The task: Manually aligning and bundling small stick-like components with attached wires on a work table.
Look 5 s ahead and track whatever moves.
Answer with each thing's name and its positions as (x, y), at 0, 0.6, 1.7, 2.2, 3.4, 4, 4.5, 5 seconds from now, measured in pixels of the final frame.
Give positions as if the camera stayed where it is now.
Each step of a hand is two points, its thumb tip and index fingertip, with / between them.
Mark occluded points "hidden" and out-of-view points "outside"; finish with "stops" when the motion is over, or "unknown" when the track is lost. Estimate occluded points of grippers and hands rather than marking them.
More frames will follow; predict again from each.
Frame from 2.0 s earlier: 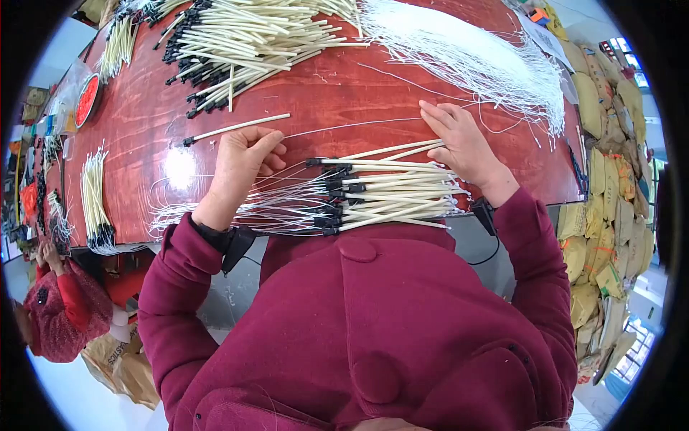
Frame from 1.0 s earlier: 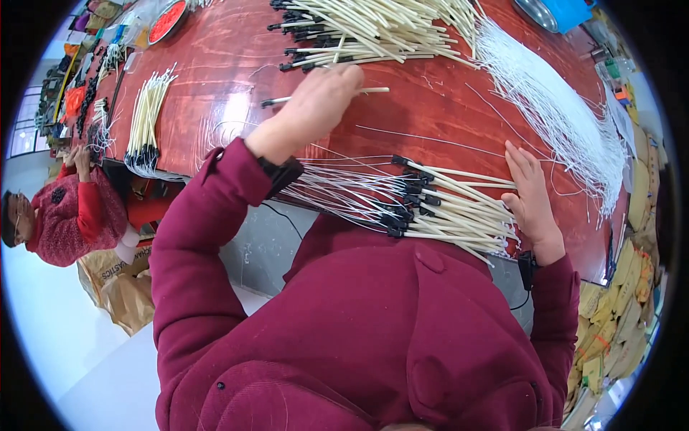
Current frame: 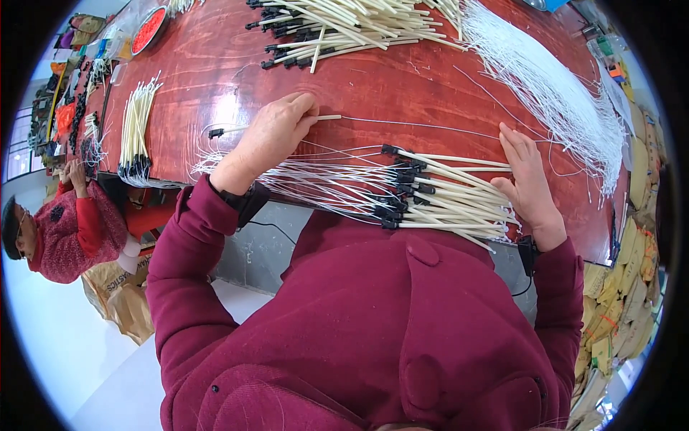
cream tube with black connector: (276, 123) (277, 120) (404, 117) (427, 119) (421, 107) (435, 109) (436, 116) (431, 118)
thin white string: hidden (451, 130) (473, 120) (491, 131) (482, 123) (494, 122) (493, 134) (488, 141)
left hand: (314, 117)/(309, 113) (315, 114)/(311, 110) (438, 127)/(441, 121) (368, 90)/(365, 78) (408, 105)/(410, 99) (417, 106)/(413, 99) (417, 109)/(417, 102) (420, 113)/(411, 105)

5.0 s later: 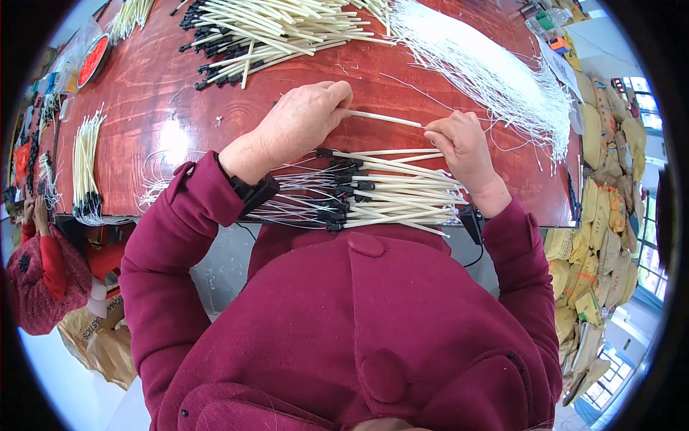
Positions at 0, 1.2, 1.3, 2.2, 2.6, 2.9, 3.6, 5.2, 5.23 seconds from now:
cream tube with black connector: (362, 114) (358, 115) (356, 117) (367, 120) (400, 147) (393, 152) stops
thin white string: (424, 127) (409, 132) (404, 133) (306, 110) (260, 137) (254, 162) hidden hidden hidden
thin white string: (428, 96) (428, 96) (428, 96) (428, 96) (428, 96) (428, 96) (455, 102) (418, 118) (419, 117)
left hand: (348, 111)/(338, 104) (364, 121)/(365, 112) (361, 123)/(364, 110) (304, 117)/(297, 116) (123, 149)/(121, 158) (146, 174)/(138, 176) (373, 89)/(371, 84) (266, 47)/(280, 33) (265, 54)/(281, 39)
right hand: (429, 135)/(430, 130) (407, 139)/(408, 129) (405, 139)/(408, 132) (423, 146)/(427, 142) (462, 170)/(466, 162) (469, 191)/(469, 172) (475, 138)/(475, 108) (450, 157)/(457, 116) (449, 156)/(456, 116)

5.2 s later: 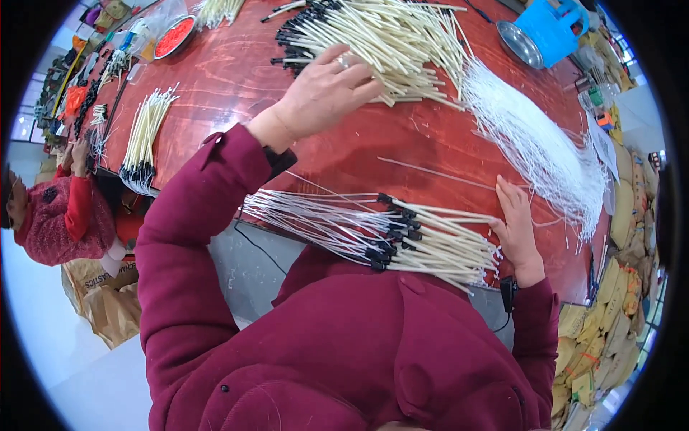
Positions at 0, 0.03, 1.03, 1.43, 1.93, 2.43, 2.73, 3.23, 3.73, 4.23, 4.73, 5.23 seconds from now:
cream tube with black connector: (332, 67) (333, 71) (325, 148) (323, 151) (322, 148) (325, 148) (327, 148) (324, 148) (328, 150) (379, 161) (426, 171) (427, 181)
thin white string: (468, 181) (469, 181) (462, 174) (462, 175) (461, 175) (460, 182) (460, 182) (459, 181) (460, 180) (467, 181) (484, 192) (372, 154)
left hand: (362, 94)/(376, 86) (360, 100)/(376, 92) (356, 149)/(360, 145) stops

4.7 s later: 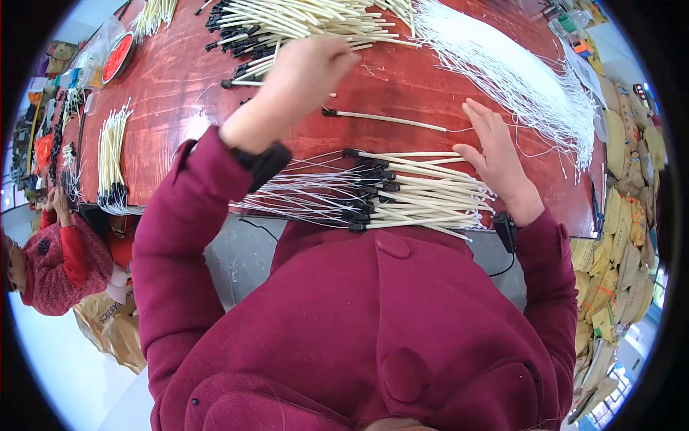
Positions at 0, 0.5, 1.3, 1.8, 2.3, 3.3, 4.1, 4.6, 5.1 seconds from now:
cream tube with black connector: (385, 119) (389, 129) (432, 146) (432, 146) (432, 146) hidden hidden hidden hidden
thin white string: (459, 130) (322, 113) (311, 150) hidden hidden hidden hidden hidden hidden
cream tube with black connector: hidden hidden hidden (282, 80) (282, 80) (274, 93) (235, 166) (242, 161) (240, 156)
thin white string: hidden hidden hidden (487, 83) (434, 106) (407, 127) (399, 122) (394, 110) (396, 109)
left hand: (359, 70)/(356, 64) (304, 103)/(300, 100) (342, 77)/(334, 60) (435, 75)/(429, 74) (330, 130)/(331, 127) (296, 89)/(294, 82) (253, 157)/(257, 148) (263, 152)/(267, 144) unknown
right hand: (457, 147)/(465, 104) (446, 133)/(449, 133) (481, 160)/(485, 137) (483, 151)/(485, 126) (466, 140)/(467, 98) (451, 152)/(448, 123) (447, 145)/(445, 117) stops

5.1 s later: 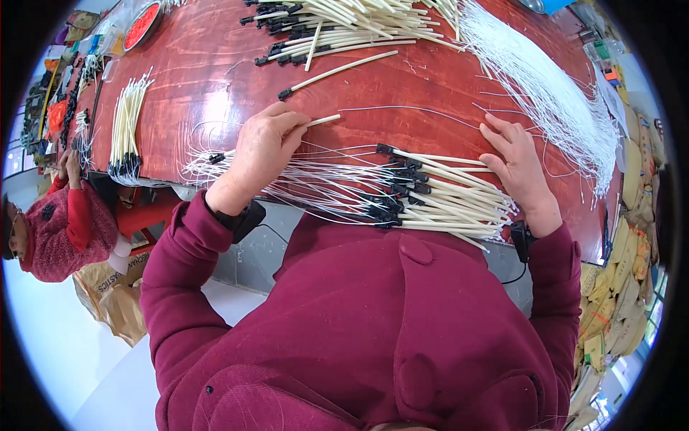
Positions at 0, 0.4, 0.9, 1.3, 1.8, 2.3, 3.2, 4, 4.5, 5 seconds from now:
cream tube with black connector: (273, 136) (272, 131) (277, 123) (271, 128) (271, 140) (272, 138) (328, 114) (410, 120) (445, 138) (494, 158)
thin white string: (439, 112) (438, 112) (438, 114) (437, 115) (435, 117) (435, 115) (441, 120) (467, 134) (332, 100) (334, 148)

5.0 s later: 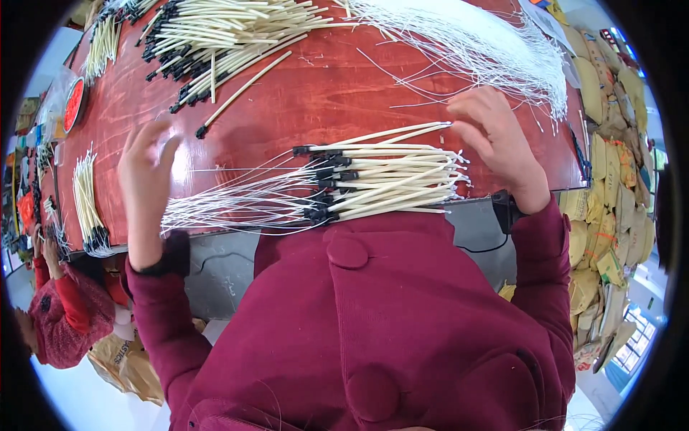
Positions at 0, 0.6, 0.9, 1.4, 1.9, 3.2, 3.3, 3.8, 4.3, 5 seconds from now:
cream tube with black connector: (242, 89) (242, 89) (242, 89) (242, 89) (237, 93) (201, 149) (201, 149) (204, 146) (200, 145) (201, 141)
thin white string: hidden (448, 88) (441, 74) (373, 87) (359, 100) stops
left hand: (175, 136)/(164, 122) (402, 88)/(403, 79) (357, 71)/(357, 67) (276, 118)/(275, 113) (244, 90)/(233, 84) (202, 150)/(199, 143) (203, 148)/(200, 142) (205, 146)/(204, 136) (202, 143)/(200, 136) (205, 139)/(204, 135)
right hand: (457, 126)/(456, 110) (457, 112)/(457, 95) (461, 113)/(460, 94) (408, 115)/(400, 80) (405, 122)/(399, 93) (401, 124)/(399, 92) stops

